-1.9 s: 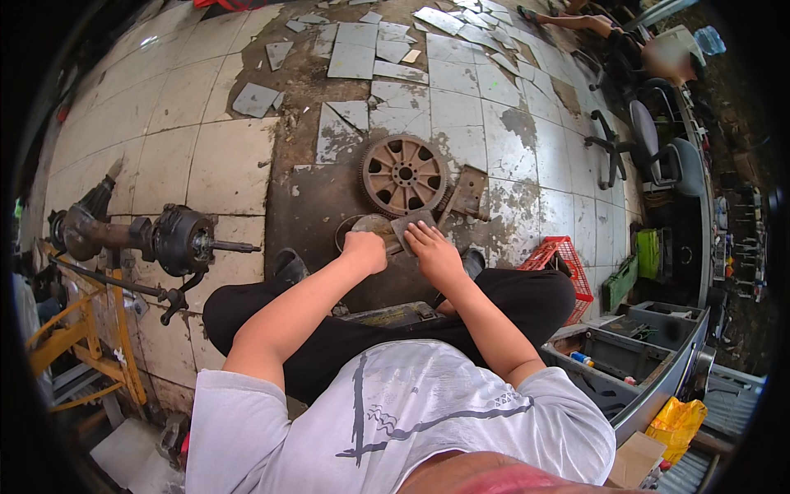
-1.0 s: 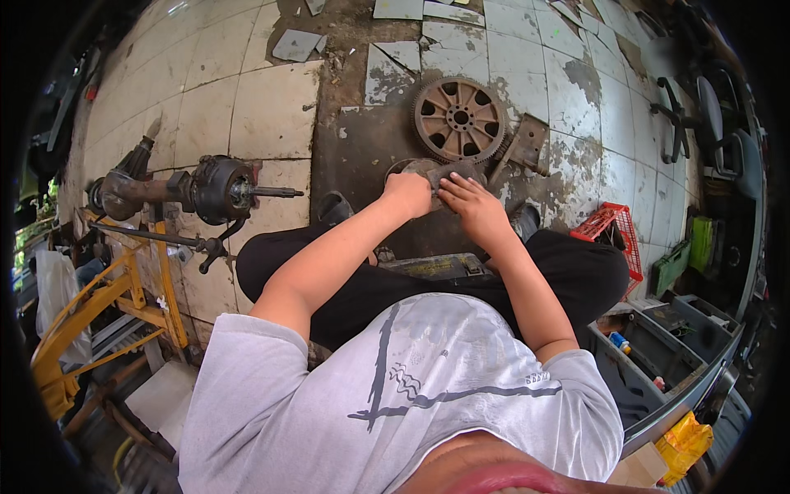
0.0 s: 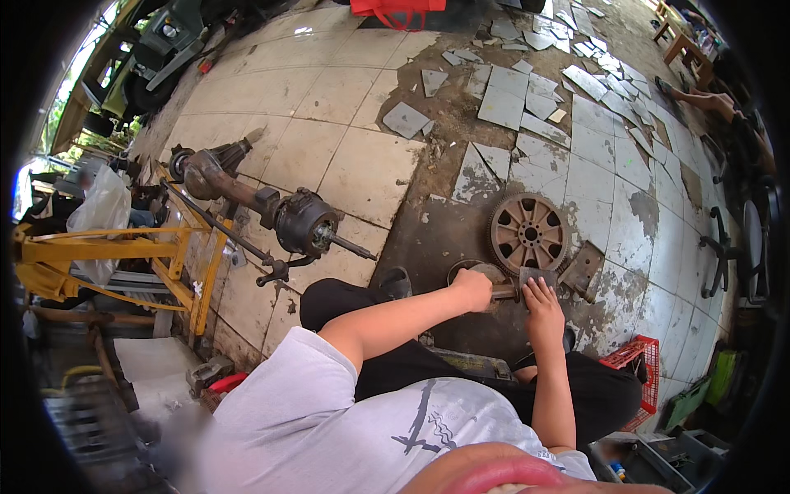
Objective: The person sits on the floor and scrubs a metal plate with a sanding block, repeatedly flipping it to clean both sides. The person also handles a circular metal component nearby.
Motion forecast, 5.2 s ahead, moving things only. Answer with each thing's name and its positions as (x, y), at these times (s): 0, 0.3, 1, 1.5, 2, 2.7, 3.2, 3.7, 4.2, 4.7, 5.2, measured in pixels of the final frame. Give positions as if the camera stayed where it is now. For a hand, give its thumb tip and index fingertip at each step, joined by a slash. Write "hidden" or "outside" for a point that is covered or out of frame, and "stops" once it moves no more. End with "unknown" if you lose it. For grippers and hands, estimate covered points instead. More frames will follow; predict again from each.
rusty metal bracket plate with pin: (497, 285) (497, 286) (490, 276) (491, 283) (495, 285) (494, 285) (496, 285) (495, 285) (497, 288) (494, 288) (481, 283)
sandpaper sheet: (536, 280) (535, 281) (512, 288) (532, 281) (546, 280) (544, 278) (528, 284) (527, 283) (543, 282) (574, 277) (588, 274)
left hand: (480, 300)/(478, 296) (480, 301)/(477, 298) (479, 301)/(475, 296) (476, 301)/(472, 295) (476, 301)/(473, 294) (478, 303)/(475, 297) (479, 304)/(477, 298) (479, 304)/(478, 294) (480, 304)/(480, 294) (478, 305)/(483, 288) (479, 267)/(477, 262)
right hand: (528, 305)/(520, 286) (529, 303)/(522, 287) (524, 308)/(516, 291) (527, 308)/(521, 289) (539, 306)/(535, 285) (541, 301)/(535, 284) (535, 306)/(528, 290) (532, 308)/(524, 291) (544, 303)/(537, 286) (576, 304)/(573, 277) (588, 302)/(589, 275)

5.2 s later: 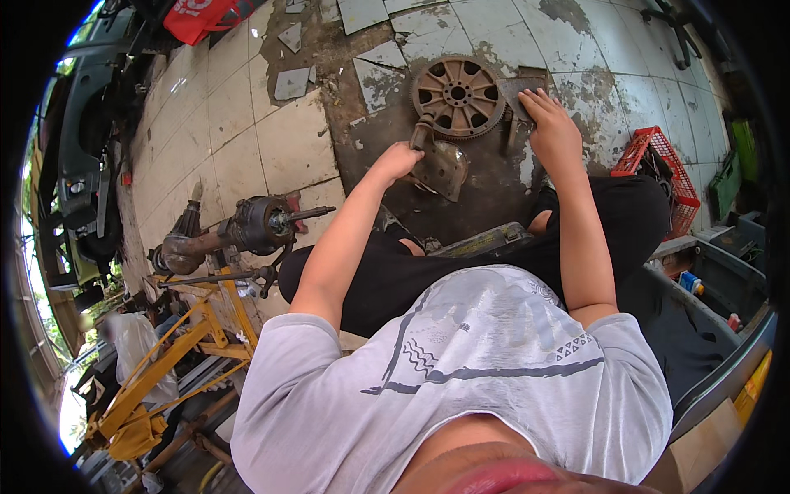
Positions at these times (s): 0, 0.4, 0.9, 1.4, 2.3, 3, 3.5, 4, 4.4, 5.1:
rusty metal bracket plate with pin: (438, 167) (420, 121) (436, 117) (423, 73) (388, 58) (393, 46) (363, 45) (370, 45) (371, 60) (378, 42)
sandpaper sheet: (523, 96) (505, 109) (521, 117) (532, 34) outside (396, 34) (380, 47) (375, 61) (402, 24) (379, 61)
left hand: (425, 154)/(424, 150) (391, 134)/(392, 122) (412, 140)/(400, 112) (335, 117)/(392, 60) (306, 98)/(348, 54) (345, 58)/(378, 36) (318, 66)/(345, 41) (325, 67)/(353, 45) (326, 67)/(357, 41) (327, 70)/(361, 41)
right hand: (543, 123)/(526, 96) (518, 130)/(507, 108) (492, 124)/(494, 96) (498, 41)/(494, 14) outside (401, 68)/(390, 47) (398, 84)/(375, 61) (392, 85)/(370, 67) (397, 75)/(380, 56) (400, 88)/(375, 69)

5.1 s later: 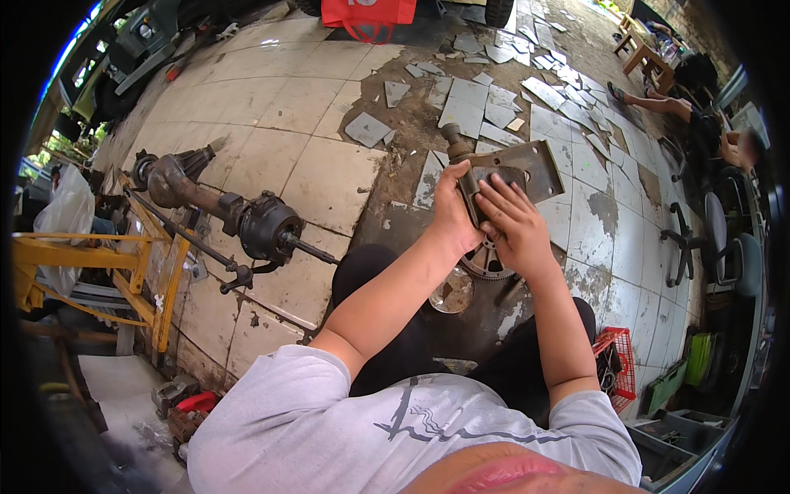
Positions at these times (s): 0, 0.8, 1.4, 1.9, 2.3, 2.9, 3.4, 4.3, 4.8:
rusty metal bracket plate with pin: (512, 173) (500, 186) (507, 180) (505, 169) (509, 190) (510, 189) (521, 184) (453, 113) (465, 180)
sandpaper sheet: (496, 184) (528, 173) (571, 167) (554, 161) (536, 167) (536, 168) (504, 179) (591, 180) (490, 158)
left hand: (462, 162)/(499, 161) (461, 164)/(496, 159) (461, 159)/(490, 156) (457, 156)/(494, 149) (480, 168)/(510, 164) (477, 170)/(511, 168) (470, 170)/(506, 166) (424, 122)/(413, 110) (456, 169)/(447, 153)
right hand: (494, 215)/(490, 188) (499, 209)/(499, 187) (570, 183)/(573, 164) (541, 199)/(547, 173) (517, 199)/(522, 173) (510, 205)/(511, 182) (497, 213)/(497, 188) (618, 186)/(605, 177) (493, 178)/(491, 157)

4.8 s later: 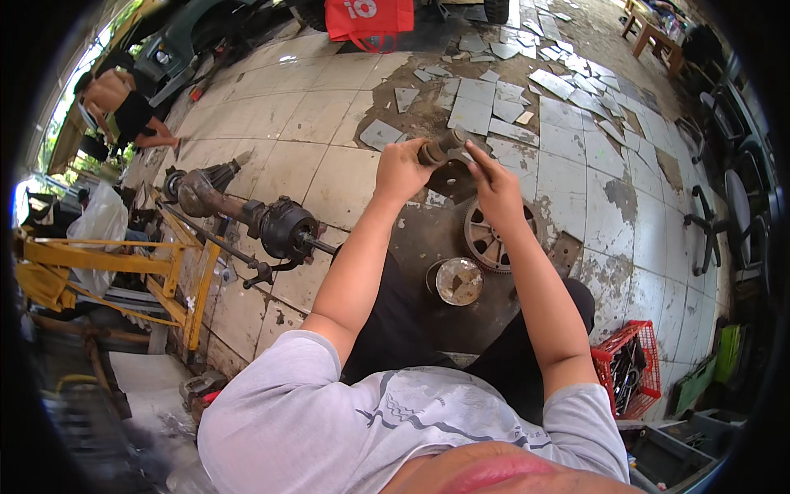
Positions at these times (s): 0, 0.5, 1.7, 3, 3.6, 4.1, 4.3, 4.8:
rusty metal bracket plate with pin: (451, 170) (454, 171) (454, 174) (463, 181) (458, 180) (462, 180) stops
sandpaper sheet: (472, 147) (470, 154) (486, 152) (486, 157) (486, 172) (489, 172) (488, 156) (492, 155)
left hand: (440, 161)/(431, 147) (447, 160)/(435, 149) (450, 163)/(441, 151) (452, 166)/(448, 157) (451, 165)/(447, 154) (455, 164)/(451, 154) stops
right hand: (476, 165)/(473, 146) (481, 179)/(464, 154) (491, 186)/(473, 153) (496, 189)/(480, 156) (499, 200)/(483, 170) (503, 197)/(488, 169) (498, 184)/(480, 154) (492, 182)/(484, 153)

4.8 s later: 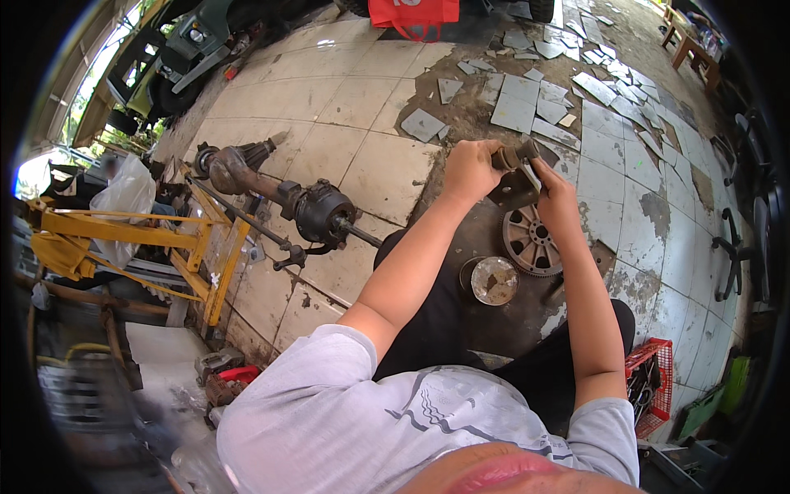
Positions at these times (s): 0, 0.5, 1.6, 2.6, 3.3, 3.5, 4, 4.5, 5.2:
rusty metal bracket plate with pin: (513, 178) (512, 179) (511, 181) (512, 181) (512, 180) (516, 180) (530, 164) (538, 171) (548, 177)
sandpaper sheet: (541, 157) (538, 160) (533, 171) (536, 170) (536, 157) (542, 152) (581, 160) (596, 162) (605, 168)
left hand: (509, 165)/(504, 151) (507, 167)/(500, 151) (512, 165)/(504, 152) (509, 166)/(503, 150) (505, 167)/(498, 148) (508, 165)/(500, 147) (507, 149)/(492, 135) (504, 148)/(507, 134) (474, 118)/(527, 148)
right hand: (539, 184)/(534, 154) (545, 195)/(530, 161) (544, 203)/(528, 168) (544, 195)/(531, 164) (544, 194)/(527, 157) (549, 192)/(533, 157) (577, 174)/(576, 153) (587, 174)/(591, 157) (597, 185)/(599, 157)

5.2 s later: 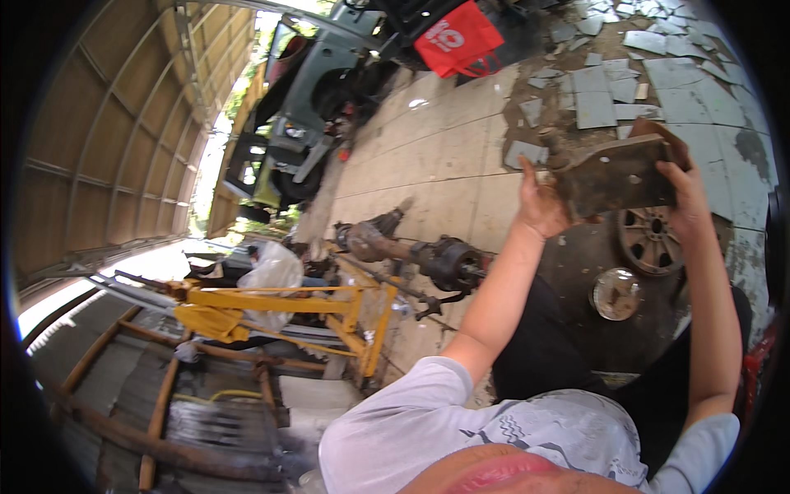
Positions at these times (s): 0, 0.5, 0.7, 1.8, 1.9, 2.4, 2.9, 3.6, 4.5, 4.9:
rusty metal bracket plate with pin: (614, 177) (616, 195) (619, 202) (623, 232) (626, 211) (630, 222) (629, 240) (608, 215) (624, 244) (630, 207)
sandpaper sheet: (660, 138) (658, 146) (651, 132) (611, 167) (630, 133) (632, 139) (620, 162) (633, 152) (617, 194) (666, 149)
left hand: (528, 153)/(587, 157) (584, 181)/(621, 211) (606, 200)/(626, 225) (608, 186)/(632, 192) (616, 187)/(638, 197) (615, 187)/(634, 199) (619, 194)/(634, 198) (603, 190)/(631, 197) (612, 204)/(629, 210) (623, 194)/(615, 205)
right hand: (658, 162)/(653, 128) (652, 168)/(646, 143) (664, 139)/(652, 131) (633, 197)/(609, 192) (638, 176)/(619, 167) (653, 169)/(625, 156) (650, 193)/(624, 177) (649, 193)/(634, 158) (651, 200)/(617, 187) (672, 169)/(662, 152)

